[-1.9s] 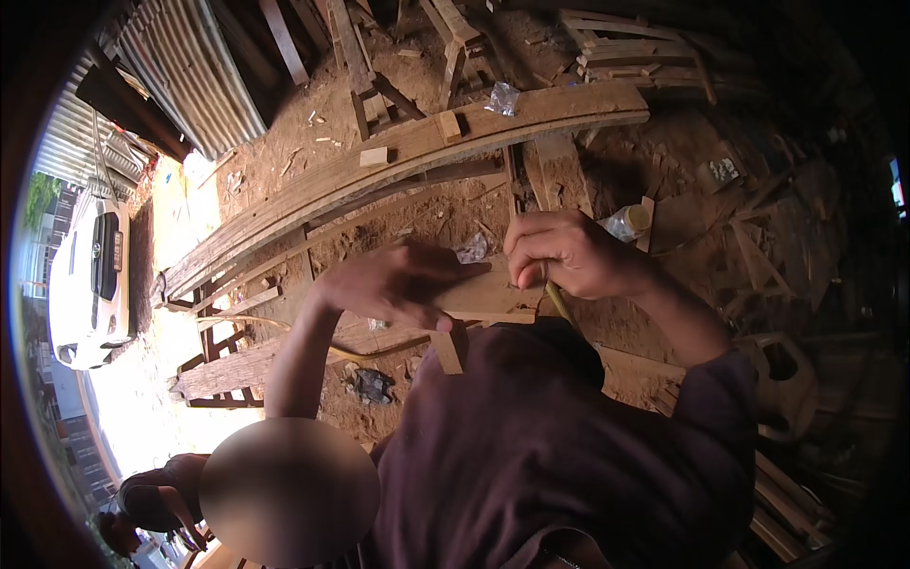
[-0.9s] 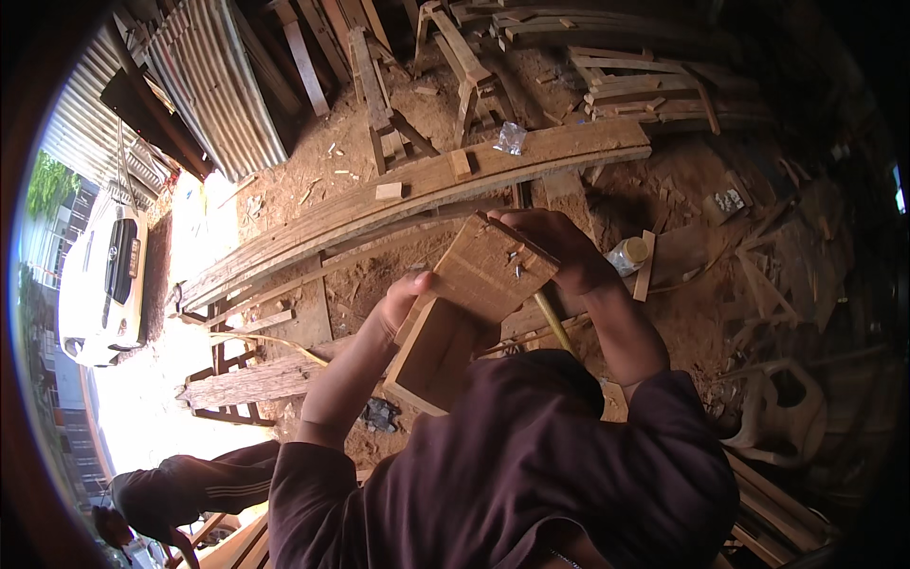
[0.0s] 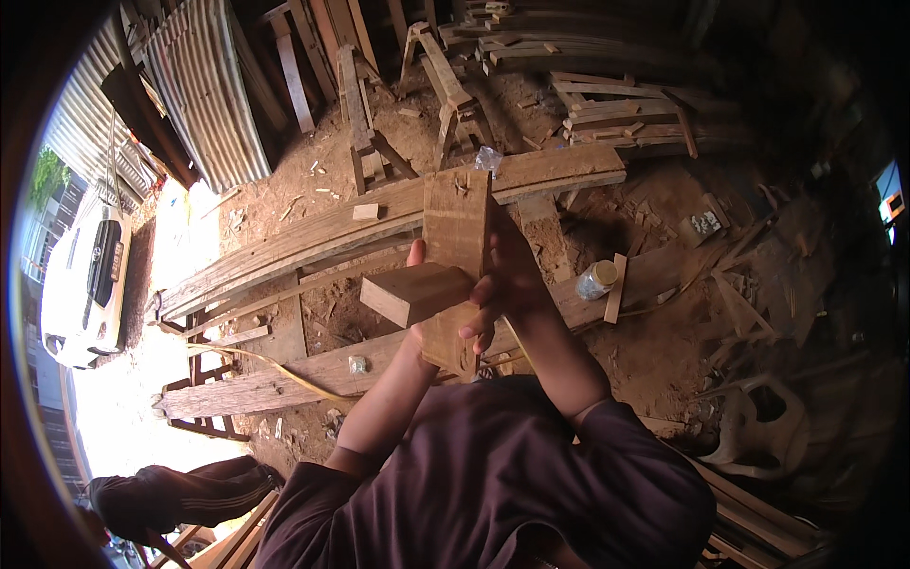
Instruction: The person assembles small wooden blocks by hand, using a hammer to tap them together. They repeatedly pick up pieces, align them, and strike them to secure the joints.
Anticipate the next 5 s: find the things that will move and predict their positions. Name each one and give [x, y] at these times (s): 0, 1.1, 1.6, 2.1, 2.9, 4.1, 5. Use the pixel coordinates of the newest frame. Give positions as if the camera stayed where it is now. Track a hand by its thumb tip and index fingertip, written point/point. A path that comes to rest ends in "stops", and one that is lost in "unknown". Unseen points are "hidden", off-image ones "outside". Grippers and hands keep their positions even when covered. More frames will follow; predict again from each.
wooden board with upright block handle: [448, 277] [475, 282] [469, 301] [470, 338] [489, 344] [492, 337] [485, 354]
hammer with yellow handle: [513, 333] [513, 333] [513, 333] [516, 339] [561, 361] [547, 341] [547, 349]
left hand: [412, 241]/[494, 230] [431, 249]/[506, 261] [439, 285]/[480, 284] [455, 318]/[472, 333] [486, 329]/[478, 333] [493, 320]/[481, 323] [489, 333]/[485, 334]
right hand: [496, 220]/[464, 191] [510, 212]/[481, 207] [560, 257]/[545, 229] [523, 368]/[536, 348] [558, 388]/[563, 388] [558, 358]/[552, 367] [551, 377]/[551, 377]

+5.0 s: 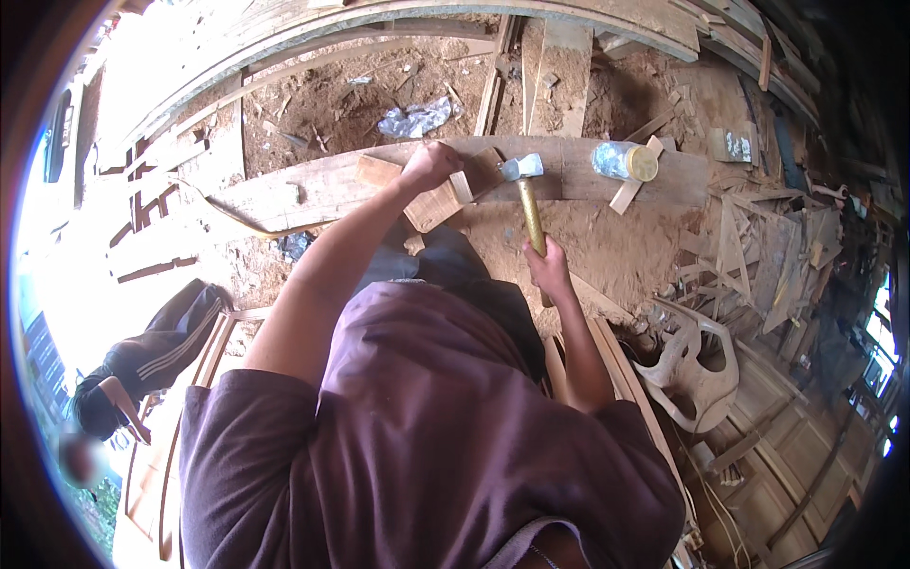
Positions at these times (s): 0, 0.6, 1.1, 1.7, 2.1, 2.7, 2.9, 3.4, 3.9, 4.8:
wooden board with upright block handle: [452, 189] [454, 187] [454, 188] [454, 187] [455, 188] [452, 186] [455, 187] [454, 191] [471, 187] [474, 183]
hammer with yellow handle: [530, 211] [544, 198] [534, 206] [556, 199] [546, 203] [544, 211] [538, 216] [560, 210] [545, 208] [587, 213]
left hand: [463, 166]/[458, 165] [463, 168]/[458, 166] [464, 167]/[458, 165] [464, 168]/[459, 165] [458, 165]/[455, 164] [460, 167]/[458, 163] [460, 165]/[458, 163] [462, 165]/[463, 162] [485, 154]/[488, 148] [489, 146]/[480, 141]
right hand: [525, 245]/[524, 242] [529, 242]/[532, 239] [529, 246]/[533, 241] [545, 236]/[549, 233] [543, 238]/[548, 234] [539, 244]/[544, 242] [532, 250]/[537, 245] [548, 246]/[552, 242] [546, 247]/[549, 241] [569, 246]/[574, 221]

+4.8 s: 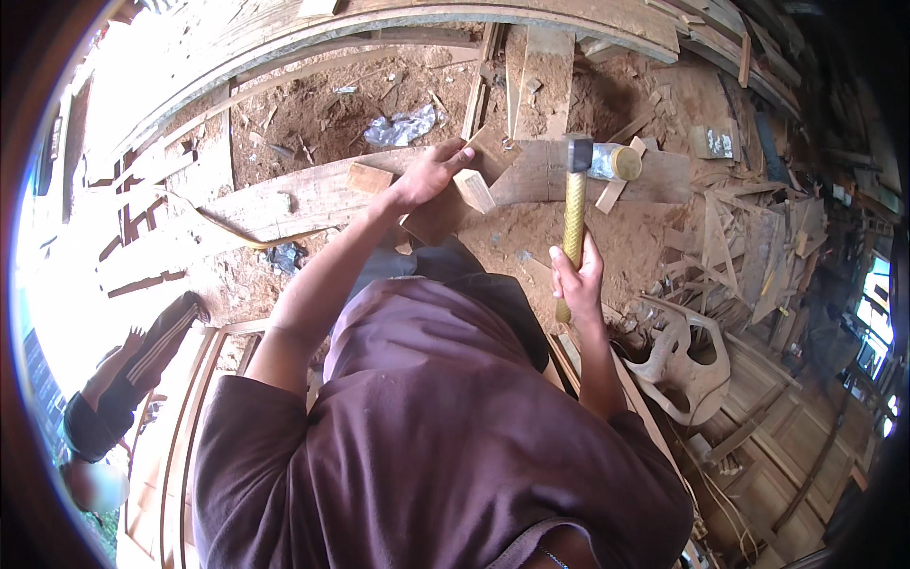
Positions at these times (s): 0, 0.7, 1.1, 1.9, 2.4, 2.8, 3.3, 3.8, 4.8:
wooden board with upright block handle: [464, 188] [484, 193] [485, 193] [483, 190] [474, 194] [444, 205] [436, 210] [459, 195] [451, 200]
hammer with yellow handle: [574, 213] [562, 206] [567, 204] [569, 218] [568, 211] [537, 193] [524, 193] [522, 247] [522, 247]
left hand: [478, 151]/[469, 147] [497, 158]/[491, 152] [498, 159]/[496, 157] [492, 155]/[485, 145] [477, 151]/[481, 154] [417, 152]/[450, 149] [399, 190]/[443, 157] [448, 156]/[475, 150] [446, 154]/[481, 154]
right hand: [558, 245]/[563, 221] [554, 234]/[563, 238] [554, 239]/[562, 242] [565, 245]/[573, 247] [552, 238]/[561, 240] [531, 220]/[547, 213] [514, 222]/[531, 210] [533, 130]/[496, 116] [494, 152]/[468, 141]

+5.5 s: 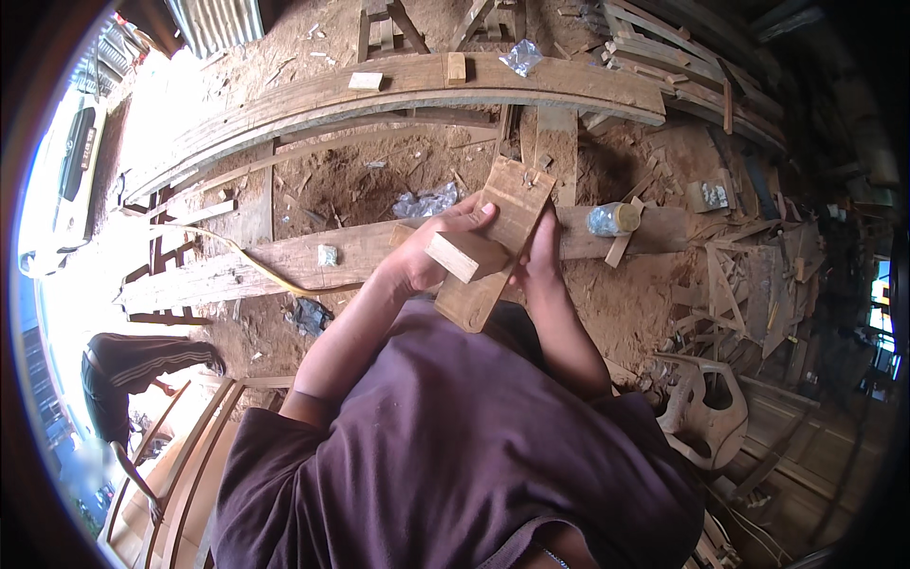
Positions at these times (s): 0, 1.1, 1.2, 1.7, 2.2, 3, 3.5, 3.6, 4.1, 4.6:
wooden board with upright block handle: [491, 246] [479, 236] [479, 235] [466, 224] [434, 201] [449, 206] [455, 225] [453, 226] [442, 227] [447, 237]
left hand: [488, 200]/[508, 197] [474, 191]/[494, 185] [471, 191]/[490, 184] [457, 179]/[479, 178] [425, 156]/[437, 149] [461, 256]/[460, 173] [460, 267]/[468, 193] [459, 271]/[467, 197] [455, 271]/[460, 188] [462, 272]/[457, 163]
right hand: [543, 189]/[499, 184] [520, 184]/[489, 175] [516, 182]/[487, 175] [500, 169]/[475, 163] [507, 200]/[506, 164] [516, 185]/[511, 154] [507, 227]/[505, 212] [509, 226]/[509, 217] [507, 214]/[508, 212] [500, 226]/[502, 216]

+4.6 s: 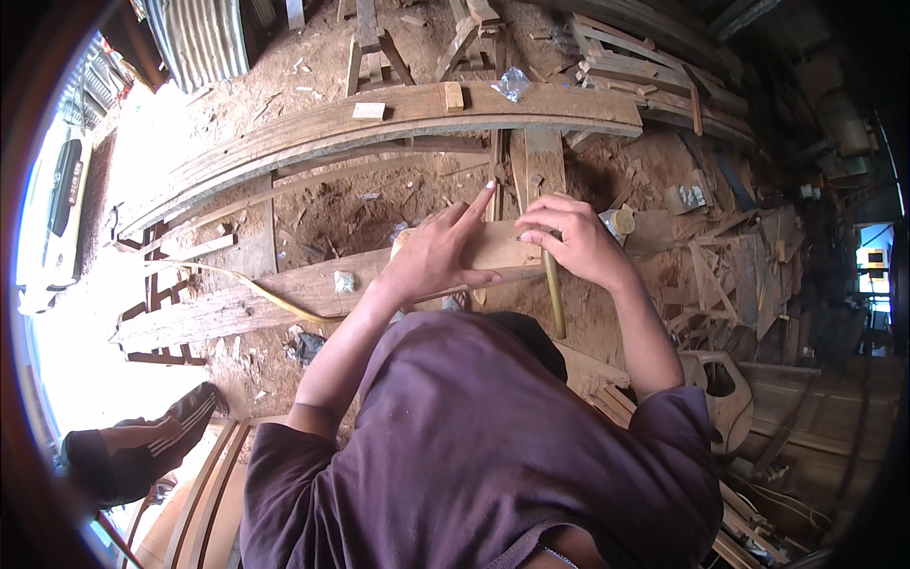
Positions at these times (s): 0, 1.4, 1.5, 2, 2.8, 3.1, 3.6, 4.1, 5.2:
wooden board with upright block handle: [481, 248] [476, 255] [468, 246] [466, 245] [472, 244] [482, 243] [477, 242] [453, 234] [477, 261]
left hand: [494, 280]/[485, 181] [487, 291]/[489, 208] [478, 276]/[471, 206] [480, 277]/[468, 215] [440, 188]/[502, 208] [449, 191]/[507, 212] [453, 191]/[510, 214] [437, 193]/[472, 216] [474, 239]/[458, 226]
right hand: [528, 233]/[528, 226] [532, 239]/[533, 231] [552, 215]/[548, 200] [528, 254]/[525, 231] [535, 183]/[500, 175] [525, 214]/[497, 169] [518, 177]/[488, 174] [534, 225]/[537, 214] [540, 303]/[546, 300]

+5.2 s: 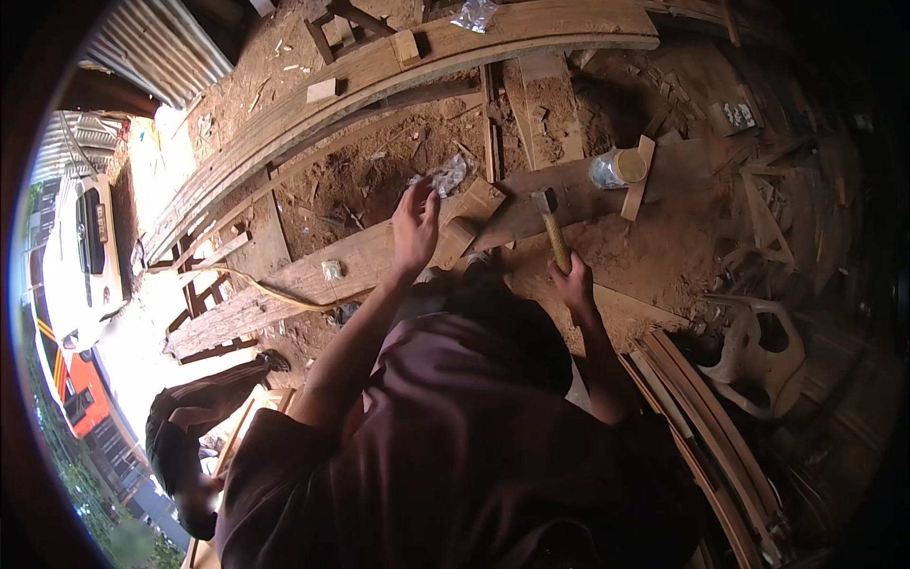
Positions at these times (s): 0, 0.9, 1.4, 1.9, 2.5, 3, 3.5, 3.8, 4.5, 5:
wooden board with upright block handle: [459, 225] [478, 218] [479, 220] [479, 220] [479, 217] [470, 221] [465, 221] [456, 221] [456, 214] [461, 213]
hammer with yellow handle: [553, 233] [529, 218] [524, 223] [521, 223] [541, 220] [564, 209] [545, 198] stops
left hand: [449, 203]/[434, 188] [481, 243]/[457, 206] [483, 243]/[458, 208] [479, 243]/[460, 206] [480, 242]/[460, 204] [476, 249]/[449, 207] [469, 245]/[453, 212] [467, 246]/[430, 199] [469, 243]/[435, 191] [474, 249]/[446, 196]
right hand: [548, 259]/[557, 253] [550, 240]/[561, 229] [549, 241]/[557, 237] [543, 243]/[556, 229] [555, 244]/[560, 241] [565, 235]/[583, 216] [523, 190]/[515, 185] [511, 188]/[503, 185] [525, 179]/[505, 171] [508, 182]/[494, 164]

